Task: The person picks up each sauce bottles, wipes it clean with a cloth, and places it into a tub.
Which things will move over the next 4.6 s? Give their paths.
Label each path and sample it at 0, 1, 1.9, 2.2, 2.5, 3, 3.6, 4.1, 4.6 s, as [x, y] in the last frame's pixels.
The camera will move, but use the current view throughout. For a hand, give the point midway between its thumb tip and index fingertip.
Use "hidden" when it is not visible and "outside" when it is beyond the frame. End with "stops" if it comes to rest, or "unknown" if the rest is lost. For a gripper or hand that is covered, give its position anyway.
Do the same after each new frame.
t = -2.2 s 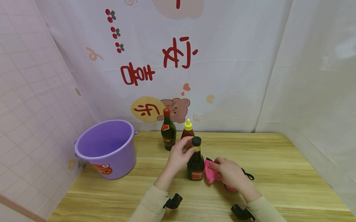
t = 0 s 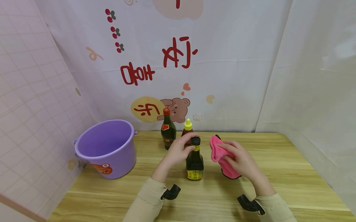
pink cloth: [223, 157] [213, 151] [210, 158] [211, 163] [212, 164] [214, 168] [214, 171] stops
right hand: [222, 152] [214, 146] [208, 155] [208, 160] [208, 162] [210, 165] [210, 170] [209, 174] [212, 170]

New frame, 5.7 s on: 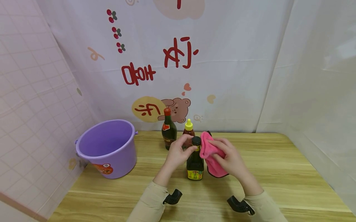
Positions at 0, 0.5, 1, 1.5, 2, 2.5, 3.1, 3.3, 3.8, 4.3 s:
pink cloth: [212, 155] [210, 158] [210, 162] [212, 166] [215, 170] [215, 172] [215, 175] [215, 175] [218, 171] [222, 164]
right hand: [210, 149] [208, 154] [208, 160] [209, 164] [211, 167] [211, 171] [210, 175] [210, 175] [215, 170] [218, 160]

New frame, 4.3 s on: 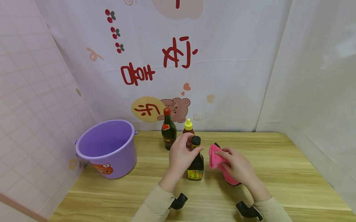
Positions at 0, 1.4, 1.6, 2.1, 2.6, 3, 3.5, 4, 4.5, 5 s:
pink cloth: [221, 164] [217, 155] [215, 152] [211, 150] [209, 154] [210, 159] [212, 165] [214, 168] [214, 171] [214, 173]
right hand: [218, 160] [216, 149] [213, 147] [209, 146] [207, 151] [207, 156] [208, 162] [210, 166] [210, 170] [209, 173]

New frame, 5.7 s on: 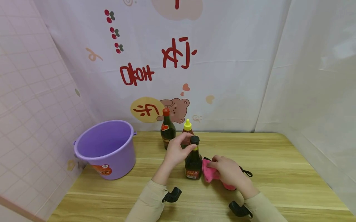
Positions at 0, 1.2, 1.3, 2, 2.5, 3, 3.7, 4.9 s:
pink cloth: [214, 173] [209, 156] [209, 156] [210, 163] [212, 166] [213, 169] [213, 173] [215, 174]
right hand: [210, 171] [206, 152] [206, 153] [206, 160] [208, 163] [210, 166] [208, 172] [211, 172]

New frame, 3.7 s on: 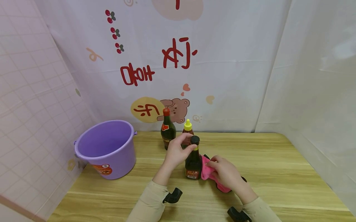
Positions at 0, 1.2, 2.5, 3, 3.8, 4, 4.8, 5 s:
dark sauce bottle with black cap: [194, 162] [194, 161] [194, 162] [188, 163] [158, 140] [150, 132] [110, 111] [104, 116]
pink cloth: [213, 173] [215, 174] [233, 158] stops
left hand: [196, 142] [196, 142] [197, 143] [191, 145] [154, 117] [144, 108] [92, 83] [87, 90]
right hand: [209, 172] [212, 172] [231, 152] stops

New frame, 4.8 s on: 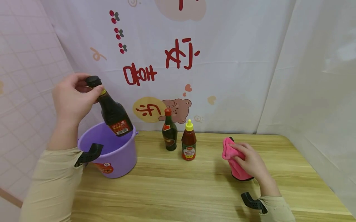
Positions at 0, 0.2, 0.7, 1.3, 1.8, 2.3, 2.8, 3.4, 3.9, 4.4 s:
dark sauce bottle with black cap: [112, 110] [106, 115] [101, 132] [105, 140] [107, 142] [107, 143] [106, 143] [108, 143] [106, 137] [106, 137]
left hand: [96, 82] [91, 89] [88, 112] [96, 125] [100, 128] [100, 130] [100, 130] [99, 125] [106, 121] [126, 126]

